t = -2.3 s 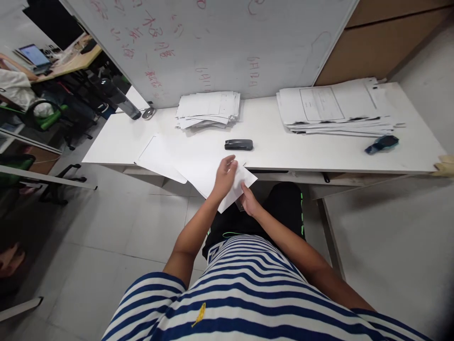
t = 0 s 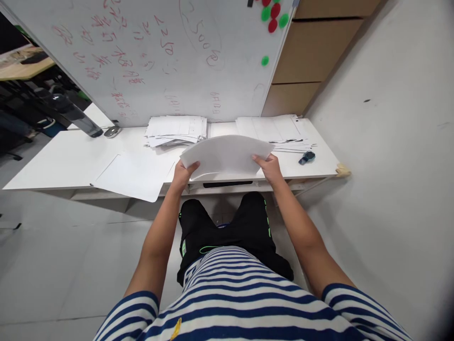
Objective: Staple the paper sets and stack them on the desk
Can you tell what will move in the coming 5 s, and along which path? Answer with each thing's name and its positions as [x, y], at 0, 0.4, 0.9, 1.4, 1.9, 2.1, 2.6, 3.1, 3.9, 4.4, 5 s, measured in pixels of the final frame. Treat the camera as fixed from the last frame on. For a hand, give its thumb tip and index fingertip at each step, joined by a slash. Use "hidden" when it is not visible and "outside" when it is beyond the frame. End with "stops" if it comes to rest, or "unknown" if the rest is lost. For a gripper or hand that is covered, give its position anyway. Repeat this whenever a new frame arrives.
large white paper set: [227, 156] [222, 161] [236, 166] [265, 190] [255, 188] [257, 188] [246, 187] [250, 185] [246, 183] [283, 173] [274, 151]
left hand: [200, 163]/[195, 158] [201, 167]/[198, 163] [208, 167]/[205, 166] [213, 163]/[213, 158] [212, 169]/[211, 162] [212, 169]/[210, 163] [211, 164]/[210, 155] [222, 151]/[219, 152] [216, 147]/[215, 143] [216, 162]/[210, 159] [216, 163]/[209, 160]
right hand: [252, 156]/[252, 154] [249, 165]/[249, 162] [262, 179]/[263, 179] [284, 208]/[286, 206] [275, 202]/[277, 199] [277, 202]/[279, 200] [269, 197]/[270, 195] [275, 193]/[276, 192] [273, 194]/[273, 194] [307, 188]/[309, 187] [303, 160]/[305, 161]

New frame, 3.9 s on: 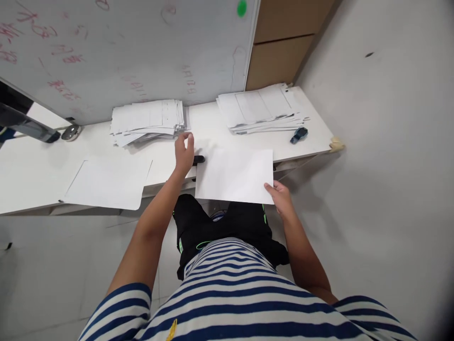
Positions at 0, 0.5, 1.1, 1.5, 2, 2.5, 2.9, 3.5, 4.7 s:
black stapler: [196, 159] [194, 155] [191, 154] [188, 152] [183, 156] [174, 167] stops
large white paper set: [236, 173] [273, 158] [261, 134] [260, 103] [256, 110] stops
large white paper set: [108, 183] [108, 183] [108, 183] [108, 183] [108, 183] [102, 187] [106, 185] [174, 188] [194, 176]
left hand: [195, 139]/[194, 133] [199, 155]/[193, 152] [199, 156]/[191, 153] [199, 156]/[191, 155] [199, 157]/[191, 152] [148, 191]/[139, 179] [126, 206]/[125, 197] [174, 194]/[172, 190] [232, 195]/[227, 171]
right hand: [264, 183]/[264, 182] [300, 172]/[302, 171] [294, 141]/[296, 141] [287, 85]/[296, 81] [236, 134]/[242, 126] [227, 146]/[236, 133] [227, 147]/[237, 134] [202, 191]/[202, 169] [239, 178]/[217, 171]

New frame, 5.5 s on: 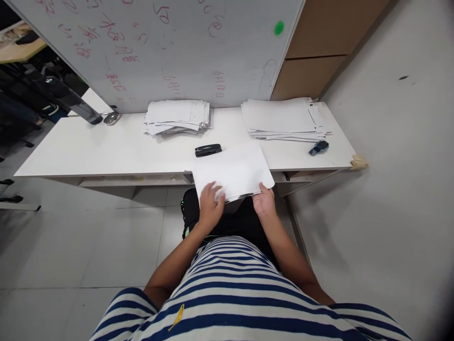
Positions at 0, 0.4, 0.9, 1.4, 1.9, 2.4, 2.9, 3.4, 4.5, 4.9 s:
large white paper set: [233, 173] [230, 181] [231, 172] [236, 151] [248, 167] [256, 172] [256, 173] [248, 173] [247, 170] [259, 170]
left hand: [222, 194]/[220, 186] [206, 187]/[206, 189] [205, 185]/[206, 183] [203, 158]/[202, 158] [205, 159]/[201, 149] [211, 156]/[209, 150] [211, 158]/[209, 151] [212, 158]/[211, 149] [224, 138]/[219, 135] [212, 156]/[207, 145]
right hand: [259, 181]/[261, 176] [260, 188]/[262, 184] [265, 185]/[266, 178] [256, 159]/[258, 157] [274, 179]/[276, 177] [279, 183]/[281, 182] [279, 185]/[280, 183] [272, 182]/[273, 181] [268, 189]/[269, 188] [286, 184]/[288, 184]

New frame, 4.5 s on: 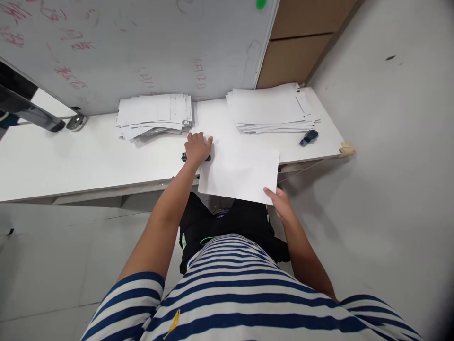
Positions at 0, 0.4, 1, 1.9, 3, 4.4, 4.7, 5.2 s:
large white paper set: [240, 171] [251, 170] [268, 157] [267, 104] stops
small printed paper set: [155, 108] [155, 108] [155, 108] [155, 108] [155, 108] [200, 99] [232, 147] [236, 167]
left hand: [212, 136]/[205, 133] [201, 158]/[194, 146] [197, 156]/[191, 149] [197, 156]/[191, 150] [175, 127]/[171, 125] [208, 130]/[198, 118] [246, 169]/[241, 154] [255, 188]/[252, 172]
right hand: [263, 188]/[263, 185] [280, 181]/[281, 179] [294, 171]/[297, 168] [248, 140]/[258, 126] [244, 139]/[254, 128] [248, 133]/[254, 124] [251, 153]/[246, 145] [253, 173]/[250, 171]

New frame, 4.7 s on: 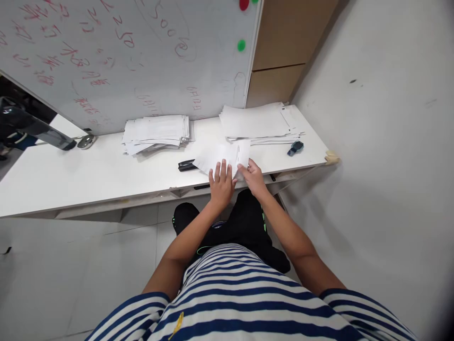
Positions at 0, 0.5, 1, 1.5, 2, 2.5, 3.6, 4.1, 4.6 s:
black stapler: [189, 166] [189, 166] [189, 166] [189, 166] [189, 166] [195, 165] [197, 171] stops
small printed paper set: [223, 159] [229, 177] [231, 177] [229, 168] [229, 166] [242, 177] [229, 181] [225, 183] [224, 183]
left hand: [237, 179]/[233, 165] [249, 197]/[245, 182] [210, 175]/[208, 170] [214, 174]/[211, 172] [211, 171]/[209, 169] [202, 167]/[198, 157] [201, 174]/[199, 168] [206, 154]/[205, 156] [202, 153]/[204, 151]
right hand: [239, 164]/[237, 157] [245, 183]/[243, 181] [259, 175]/[255, 173] [248, 176]/[249, 178] [247, 175]/[247, 178] [260, 185]/[258, 185] [247, 187]/[247, 189] [243, 188]/[244, 190] [241, 193]/[243, 195]

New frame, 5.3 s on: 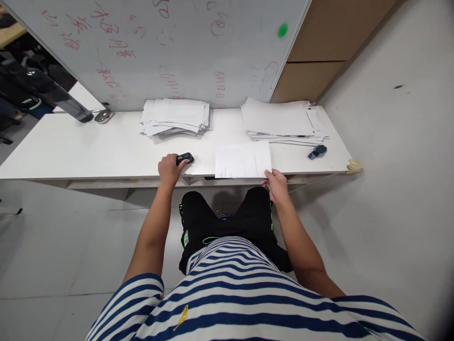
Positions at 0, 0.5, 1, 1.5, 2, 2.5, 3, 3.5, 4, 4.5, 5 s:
small printed paper set: [243, 160] [223, 144] [231, 152] stops
small printed paper set: [176, 112] [176, 112] [176, 112] [176, 112] [176, 112] [176, 112] [180, 109] [184, 101] [241, 139] [274, 173] [261, 183]
left hand: [187, 160]/[181, 159] [188, 161]/[181, 162] [188, 161]/[181, 162] [187, 160]/[179, 161] [187, 160]/[179, 161] [183, 139]/[180, 137] [195, 122]/[189, 116] [180, 111]/[180, 117] [227, 144]/[224, 142] [256, 191]/[250, 168] [230, 182]/[227, 182]
right hand: [264, 169]/[265, 171] [238, 149]/[241, 148] [229, 159]/[230, 151] [231, 161]/[232, 152] [234, 165]/[235, 157] [265, 152]/[279, 142] [263, 150]/[279, 141] unknown

